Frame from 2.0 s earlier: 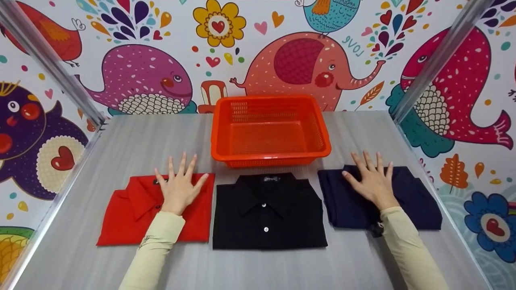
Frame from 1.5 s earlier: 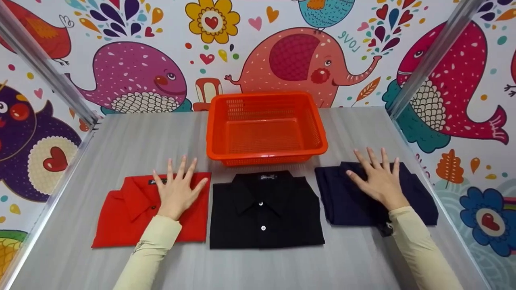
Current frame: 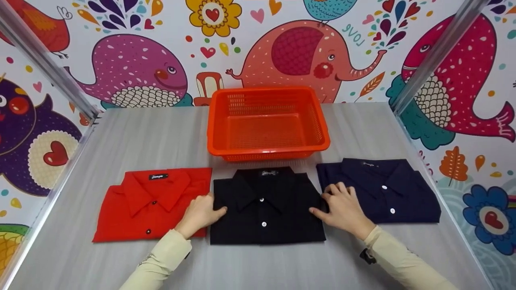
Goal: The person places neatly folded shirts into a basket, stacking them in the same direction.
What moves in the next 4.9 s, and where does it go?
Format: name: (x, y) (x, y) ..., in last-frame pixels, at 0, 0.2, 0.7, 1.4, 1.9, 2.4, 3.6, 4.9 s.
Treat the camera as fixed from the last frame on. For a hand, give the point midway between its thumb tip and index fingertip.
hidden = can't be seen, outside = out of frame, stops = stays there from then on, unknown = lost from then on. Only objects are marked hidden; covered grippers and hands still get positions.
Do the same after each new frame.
folded black shirt: (266, 208) (266, 208) (267, 206) (268, 215) (269, 217) (276, 208) (276, 161) (266, 109)
left hand: (220, 208) (220, 205) (219, 203) (223, 209) (225, 210) (230, 204) (229, 157) (221, 103)
right hand: (317, 209) (314, 210) (310, 206) (302, 210) (309, 208) (319, 198) (321, 148) (302, 94)

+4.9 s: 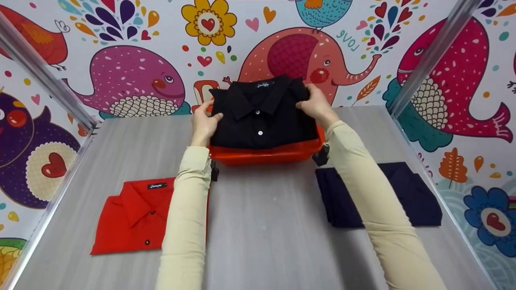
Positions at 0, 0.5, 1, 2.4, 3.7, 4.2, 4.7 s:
folded black shirt: (263, 115) (263, 119) (264, 134) stops
left hand: (219, 111) (220, 114) (207, 124) (240, 177) (321, 204) (330, 201) (325, 194)
right hand: (299, 100) (300, 102) (310, 112) (334, 167) (401, 187) (426, 185) unknown

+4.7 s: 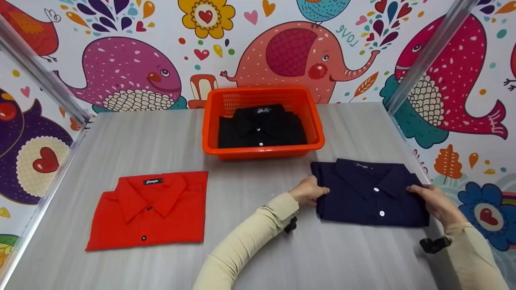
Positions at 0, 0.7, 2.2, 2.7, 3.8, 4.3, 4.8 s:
folded navy shirt: (370, 193) (361, 196) (310, 204) (292, 201) (276, 144) (270, 118) (264, 115)
left hand: (322, 189) (310, 189) (256, 197) (240, 204) (222, 150) (219, 124) (216, 118)

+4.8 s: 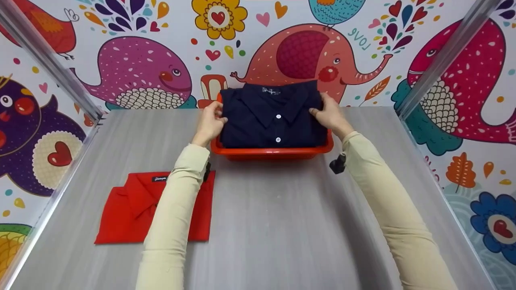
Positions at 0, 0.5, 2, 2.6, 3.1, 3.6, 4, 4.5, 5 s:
folded navy shirt: (272, 117) (272, 130) stops
folded red shirt: (156, 207) (156, 207) (156, 207) (156, 207) (158, 207) (181, 205) (195, 205) (196, 205) (200, 210)
left hand: (225, 118) (224, 126) (193, 191) (130, 201) (109, 212) (140, 214) (157, 214) (158, 215) (165, 209)
right hand: (313, 106) (318, 112) (311, 182) (303, 196) (308, 196) (303, 198) (274, 205) (244, 194) (237, 203)

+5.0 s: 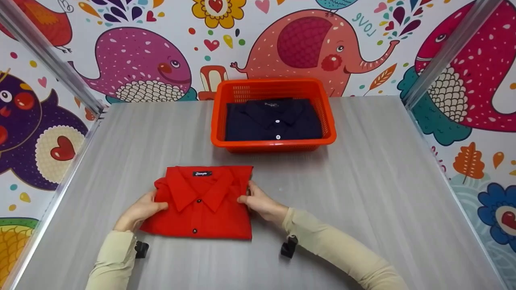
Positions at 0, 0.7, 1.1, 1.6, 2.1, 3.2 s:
folded red shirt: (201, 203) (229, 203) (247, 199) (265, 193) (272, 171) (278, 122)
left hand: (167, 203) (190, 192) (207, 194) (221, 193) (228, 171) (234, 120)
right hand: (239, 196) (273, 189) (292, 187) (311, 183) (321, 166) (328, 116)

